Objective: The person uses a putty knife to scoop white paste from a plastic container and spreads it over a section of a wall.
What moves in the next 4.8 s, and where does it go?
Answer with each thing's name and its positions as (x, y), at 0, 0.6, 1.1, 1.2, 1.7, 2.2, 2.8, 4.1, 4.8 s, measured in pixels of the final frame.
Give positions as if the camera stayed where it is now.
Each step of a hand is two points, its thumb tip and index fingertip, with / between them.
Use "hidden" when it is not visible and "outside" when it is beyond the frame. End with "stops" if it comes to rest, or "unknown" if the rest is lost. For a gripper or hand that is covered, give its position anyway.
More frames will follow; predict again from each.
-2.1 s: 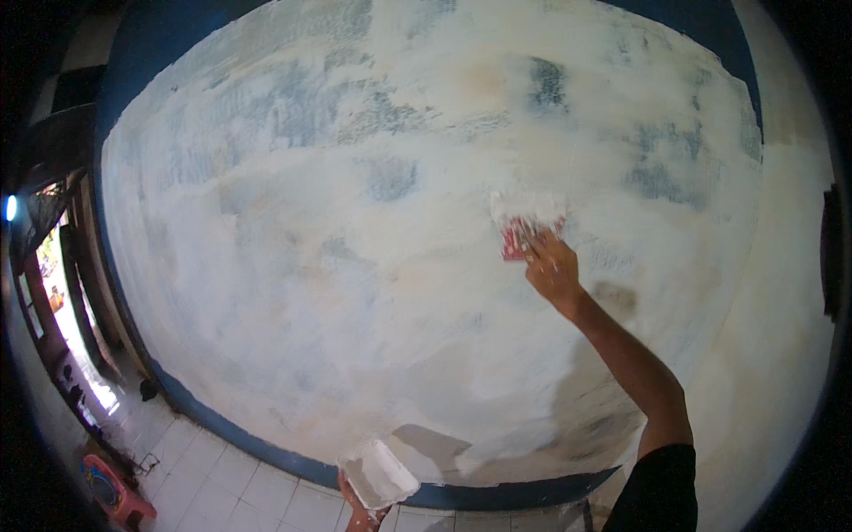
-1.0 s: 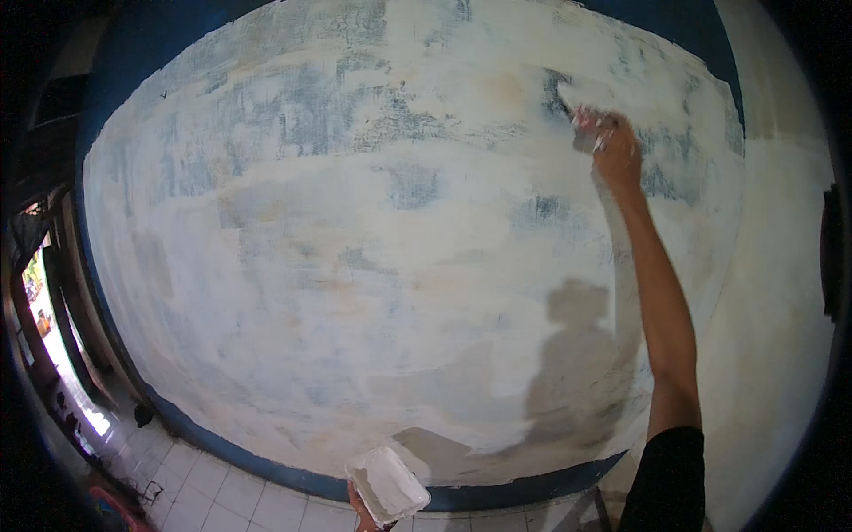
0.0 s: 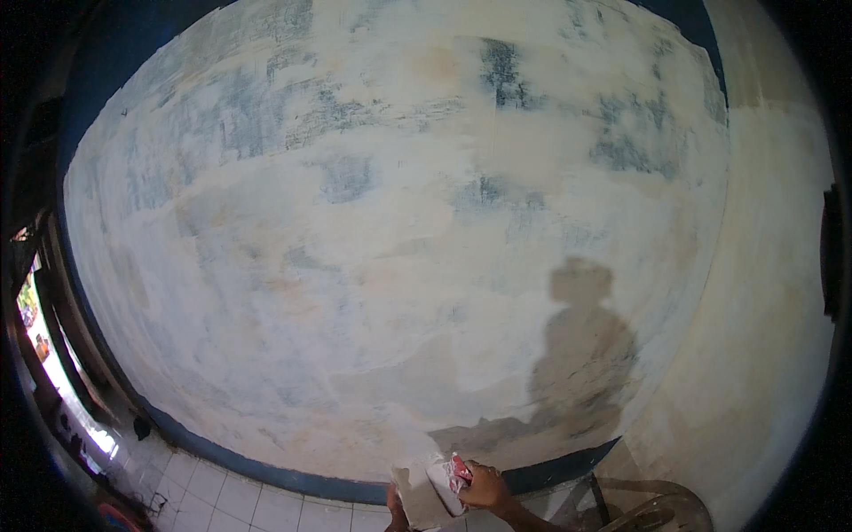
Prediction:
red putty knife: (451, 477) (474, 472) (476, 467) (476, 467) (472, 468) (475, 472) (493, 459) (492, 468) (465, 454)
white plastic paste container: hidden hidden hidden hidden hidden (463, 484) (462, 475) (467, 460) hidden
right hand: (460, 484)/(465, 471) (483, 480)/(489, 459) (475, 475)/(491, 452) (475, 475)/(492, 451) (472, 472)/(486, 454) (477, 468)/(485, 457) (495, 452)/(493, 445) (495, 464)/(489, 459) (468, 449)/(471, 447)

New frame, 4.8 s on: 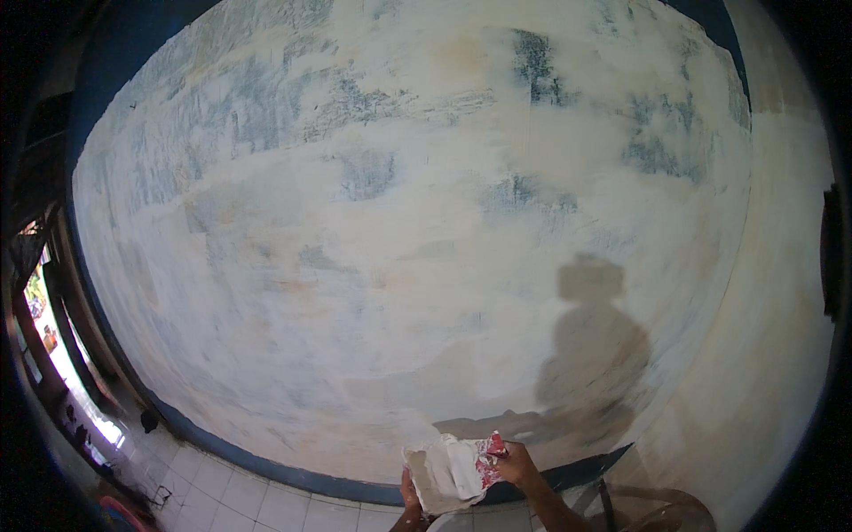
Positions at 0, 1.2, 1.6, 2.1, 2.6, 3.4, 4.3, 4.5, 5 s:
red putty knife: (482, 463) (469, 464) (471, 398) (345, 77) (336, 149) (384, 154) (384, 156) (378, 110) (374, 169)
right hand: (485, 458)/(488, 455) (475, 457)/(474, 455) (504, 385)/(482, 385) (371, 105)/(366, 87) (371, 160)/(354, 145) (393, 173)/(388, 163) (420, 163)/(402, 144) (399, 143)/(388, 122) (406, 182)/(397, 169)

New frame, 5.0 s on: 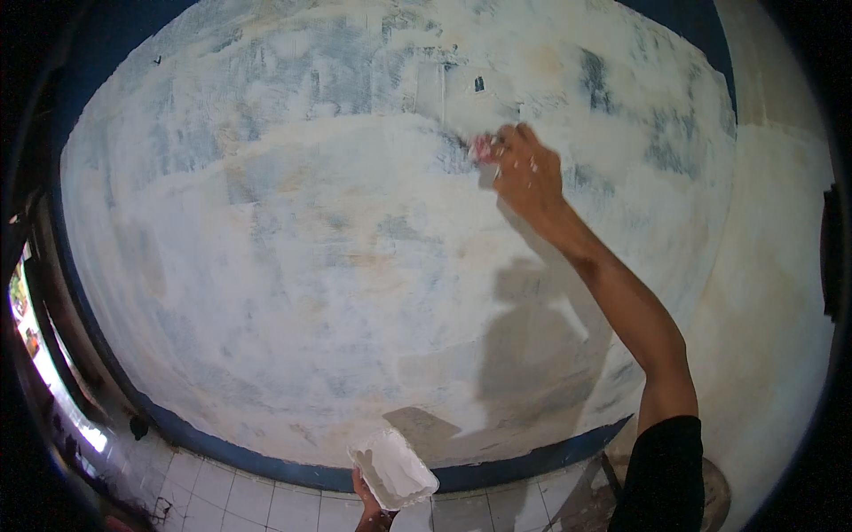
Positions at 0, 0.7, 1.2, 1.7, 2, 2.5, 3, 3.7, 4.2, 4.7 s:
red putty knife: (478, 146) (479, 106) (471, 77) (461, 171) (457, 87) (458, 64) (436, 203) (462, 157) (473, 218) (496, 160)
white plastic paste container: hidden hidden hidden hidden hidden (391, 459) (378, 465) (378, 467) (388, 466) (416, 470)
right hand: (508, 160)/(501, 148) (493, 122)/(490, 111) (490, 98)/(490, 84) (485, 180)/(480, 168) (464, 102)/(467, 96) (476, 86)/(478, 75) (447, 218)/(446, 202) (484, 171)/(480, 160) (481, 228)/(471, 212) (501, 182)/(498, 165)

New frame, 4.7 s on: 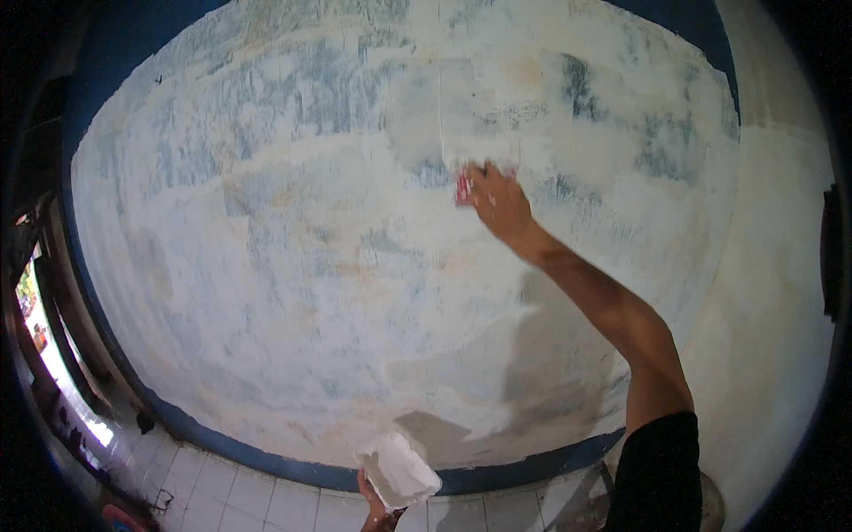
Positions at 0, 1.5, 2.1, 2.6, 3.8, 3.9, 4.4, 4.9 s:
red putty knife: (475, 173) (495, 202) (431, 115) (429, 125) (442, 80) (435, 87) (422, 222) (474, 232)
white plastic paste container: (398, 469) (395, 484) (376, 480) (375, 478) (414, 484) (411, 485) (398, 488) (392, 483)
left hand: (360, 470)/(384, 451) (352, 486)/(377, 466) (337, 483)/(358, 462) (336, 487)/(349, 460) (373, 483)/(399, 462) (371, 484)/(395, 464) (359, 491)/(378, 471) (350, 483)/(373, 464)
right hand: (481, 195)/(478, 178) (488, 225)/(488, 201) (425, 145)/(425, 133) (449, 145)/(444, 136) (428, 107)/(435, 106) (420, 121)/(428, 119) (433, 242)/(433, 225) (469, 254)/(464, 232)

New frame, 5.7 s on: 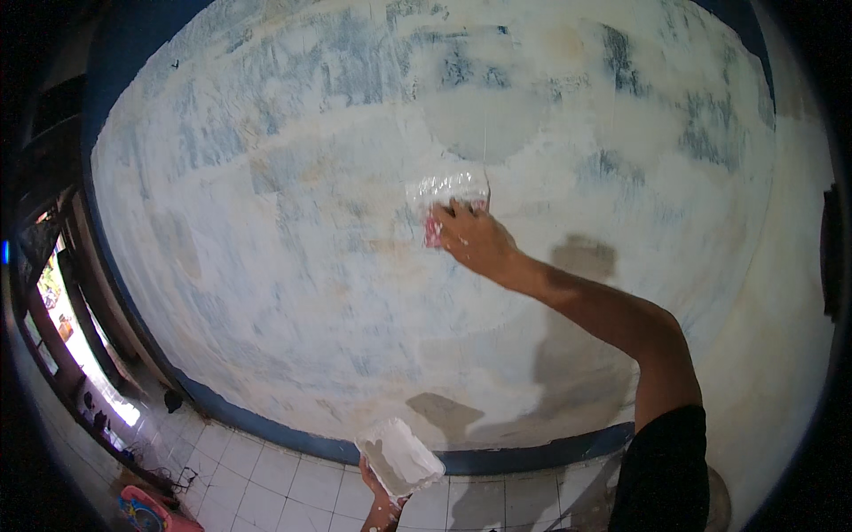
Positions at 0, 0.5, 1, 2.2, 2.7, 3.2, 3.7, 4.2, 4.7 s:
red putty knife: (449, 201) (493, 86) (507, 127) (576, 468) (577, 470) (559, 476) (567, 456) (567, 459) (562, 460)
white plastic paste container: (399, 459) (404, 453) (405, 441) hidden hidden hidden (527, 475) (536, 472) (542, 469)
right hand: (451, 234)/(453, 222) (504, 102)/(496, 82) (527, 140)/(526, 128) (577, 477)/(581, 474) (579, 481)/(581, 465) (560, 484)/(568, 465) (572, 449)/(583, 435) (569, 455)/(574, 443) (567, 455)/(569, 448)

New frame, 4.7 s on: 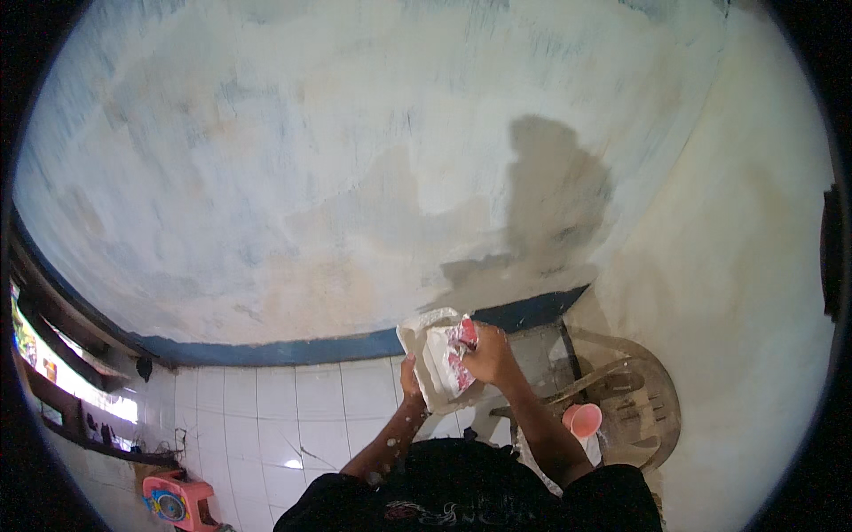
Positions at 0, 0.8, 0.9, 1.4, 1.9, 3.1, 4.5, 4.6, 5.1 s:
red putty knife: (457, 352) (456, 352) (458, 354) (456, 353) (458, 355) (460, 350) (458, 352) (460, 353) (416, 295)
white plastic paste container: (438, 360) (436, 352) (435, 354) (431, 363) (418, 364) (427, 349) (427, 338) (420, 340) (388, 353)
right hand: (461, 347)/(464, 337) (459, 349)/(461, 339) (460, 348)/(463, 341) (461, 349)/(461, 342) (464, 342)/(459, 339) (460, 345)/(458, 342) (454, 350)/(458, 350) (454, 353)/(456, 353) (429, 292)/(419, 285)

